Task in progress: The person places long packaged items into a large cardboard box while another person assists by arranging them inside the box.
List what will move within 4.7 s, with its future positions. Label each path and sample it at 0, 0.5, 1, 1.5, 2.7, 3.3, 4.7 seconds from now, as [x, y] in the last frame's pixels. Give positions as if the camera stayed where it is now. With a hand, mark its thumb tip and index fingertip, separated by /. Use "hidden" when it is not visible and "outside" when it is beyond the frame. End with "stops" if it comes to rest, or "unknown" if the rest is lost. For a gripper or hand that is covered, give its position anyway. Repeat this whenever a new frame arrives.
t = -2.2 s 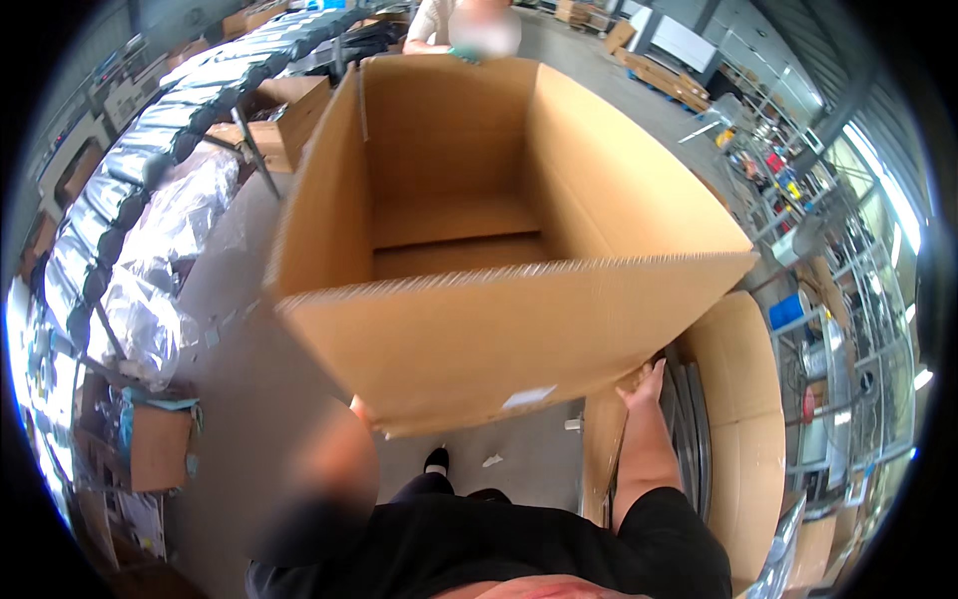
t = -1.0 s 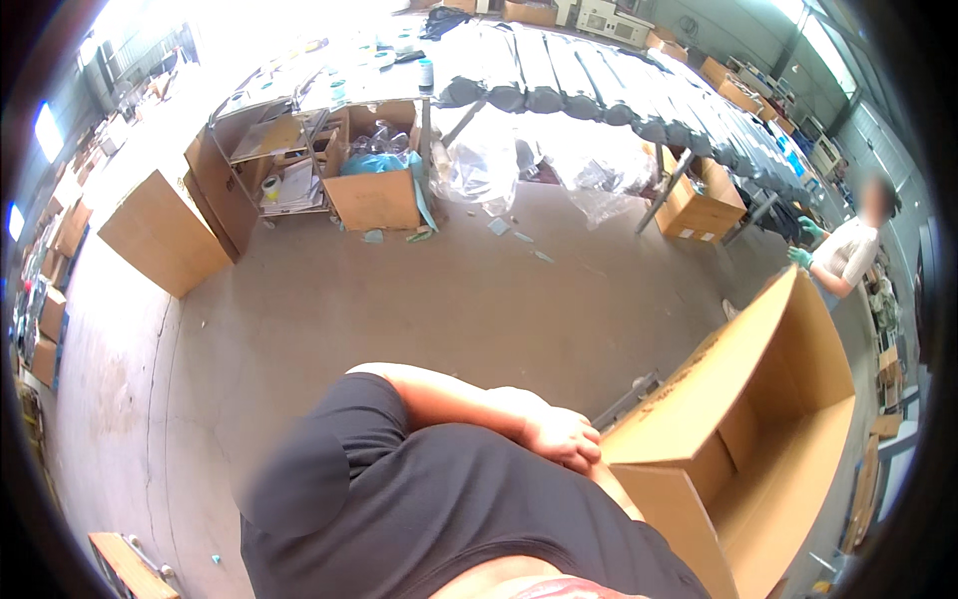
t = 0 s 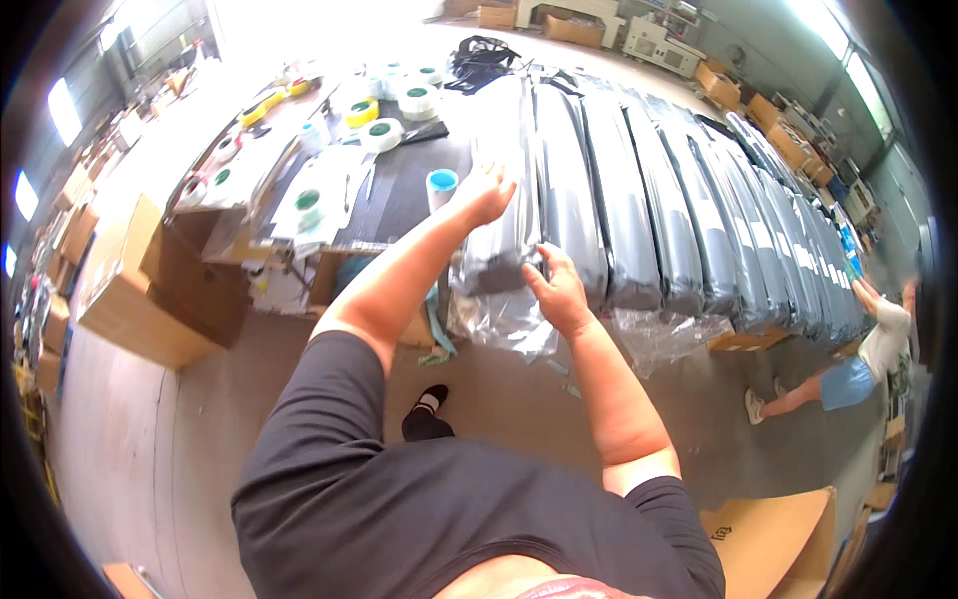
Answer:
long gray wrapped package: [498, 187] [497, 165] [508, 262] [589, 314] hidden hidden [669, 578]
left hand: [514, 193]/[506, 170] [502, 189]/[480, 192] [462, 281]/[483, 317] [540, 381]/[574, 406] unknown
right hand: [526, 271]/[541, 247] [498, 211]/[546, 213] [500, 356]/[553, 351] [487, 525]/[567, 520] unknown

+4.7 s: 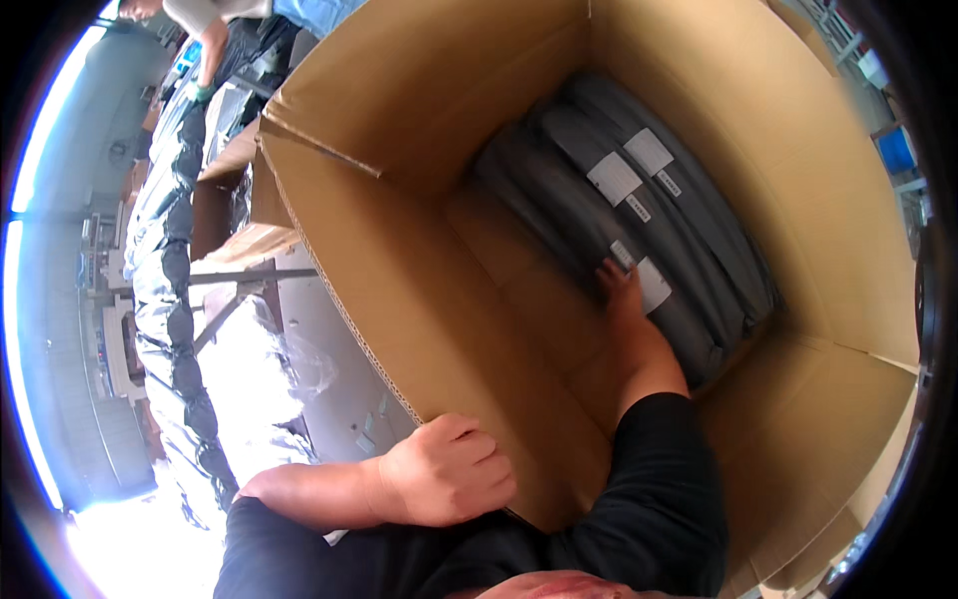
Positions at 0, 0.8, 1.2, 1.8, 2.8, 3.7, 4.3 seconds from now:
long gray wrapped package: [599, 255] hidden hidden hidden [651, 317] stops
left hand: [486, 489]/[485, 481] [387, 482]/[377, 451] [240, 454]/[220, 435] [328, 468]/[323, 437] [407, 486]/[416, 456] unknown
right hand: [602, 295]/[602, 278] [641, 422]/[642, 321] [325, 529]/[315, 500] outside [717, 595]/[758, 576] [714, 597]/[758, 577] [721, 593]/[767, 573]

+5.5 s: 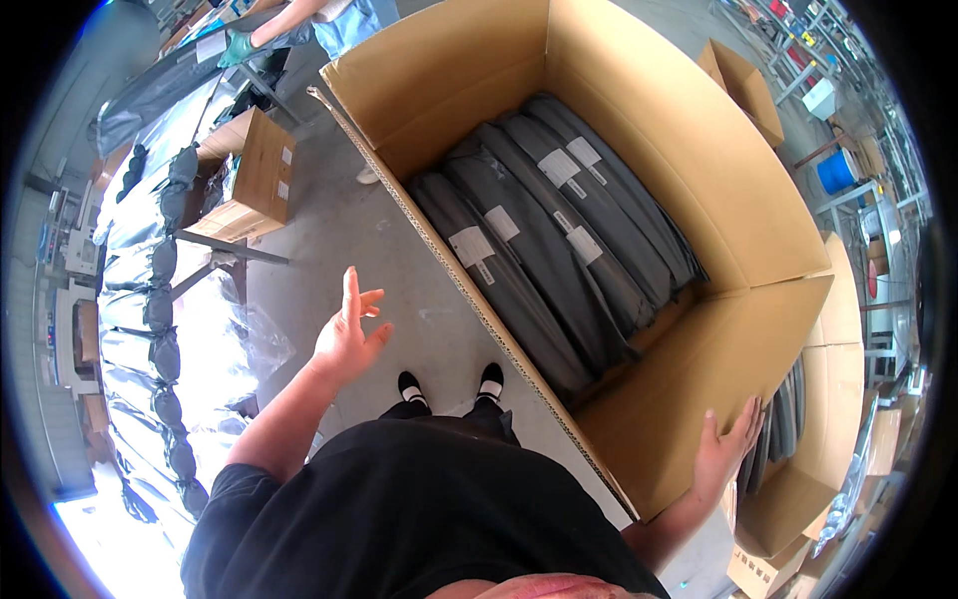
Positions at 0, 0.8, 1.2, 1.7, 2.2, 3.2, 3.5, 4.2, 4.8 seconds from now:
left hand: [384, 333]/[349, 270] [486, 340]/[489, 300] [485, 343]/[485, 301] [485, 342]/[485, 303] [486, 335]/[490, 299] [490, 340]/[498, 303] [493, 334]/[499, 299] [495, 335]/[502, 301] [484, 340]/[493, 307]
right hand: [715, 419]/[756, 398] [717, 422]/[753, 401] [719, 420]/[755, 402] [716, 415]/[751, 394] [711, 415]/[739, 395] [710, 396]/[736, 381] [701, 402]/[734, 375] [700, 377]/[733, 364] [712, 393]/[738, 381]

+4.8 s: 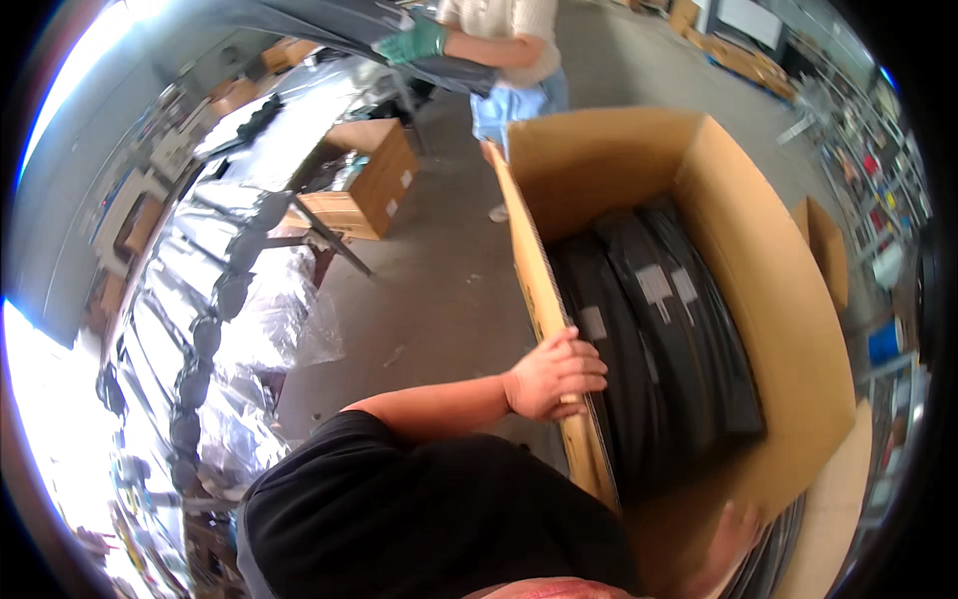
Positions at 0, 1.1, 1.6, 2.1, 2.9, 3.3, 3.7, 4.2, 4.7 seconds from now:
long gray wrapped package: [180, 302] [180, 302] [180, 302] [180, 302] [176, 306] [208, 329] [268, 364] [407, 277] [633, 265]
left hand: [584, 410]/[604, 385] [575, 405]/[593, 379] [543, 401]/[571, 367] [223, 347]/[199, 334] [181, 359]/[175, 355] [231, 387]/[245, 386] [253, 347]/[275, 344] [366, 209]/[412, 197] [631, 337]/[662, 361]
right hand: [731, 510]/[755, 505] [728, 519]/[751, 513] [734, 525]/[766, 510] [608, 325]/[611, 260] [198, 348]/[211, 311] [255, 387]/[265, 340] [350, 440]/[344, 373] [501, 456]/[577, 275] [707, 455]/[717, 379]

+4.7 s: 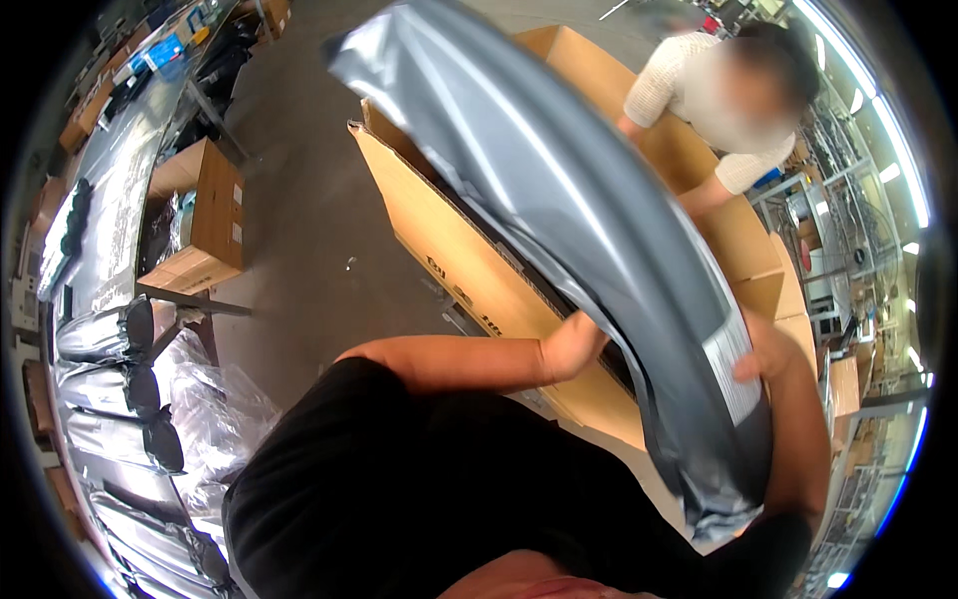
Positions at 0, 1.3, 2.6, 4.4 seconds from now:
long gray wrapped package: [614, 247] hidden hidden [553, 276]
long gray wrapped package: [150, 540] [150, 540] [240, 502] [523, 321]
left hand: [610, 299]/[636, 302] [177, 483]/[157, 483] [225, 529]/[234, 501] [522, 262]/[538, 240]
right hand: [735, 384]/[696, 306] [562, 264]/[581, 238] [282, 530]/[247, 463] [596, 343]/[609, 302]

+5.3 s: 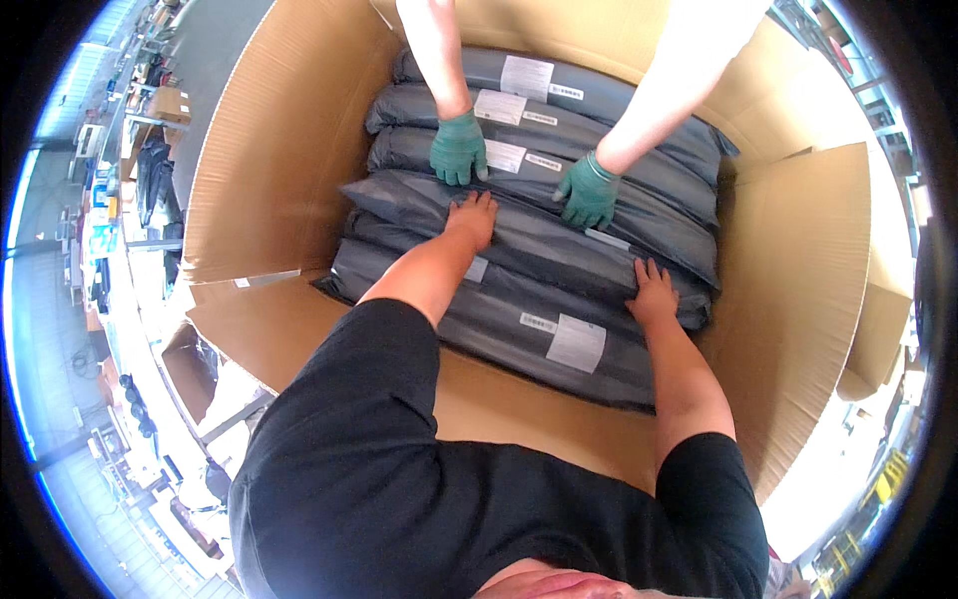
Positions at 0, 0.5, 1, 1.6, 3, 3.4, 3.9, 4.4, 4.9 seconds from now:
long gray wrapped package: [516, 325] [516, 325] [516, 325] [507, 328] [511, 337] [501, 330] [497, 324] [491, 318] [494, 316]
left hand: [482, 234]/[490, 205] [421, 240]/[410, 215] [410, 236]/[414, 202] [444, 321]/[456, 285] [453, 299]/[463, 272] [253, 333]/[235, 308] [258, 342]/[216, 321] [273, 340]/[249, 316] [271, 341]/[253, 317]
right hand: [632, 301]/[638, 257] [625, 312]/[629, 267] [614, 311]/[618, 270] [556, 372]/[569, 324] [570, 366]/[559, 321] [579, 361]/[572, 316] [588, 361]/[597, 334] [585, 360]/[591, 344] [595, 359]/[605, 338]

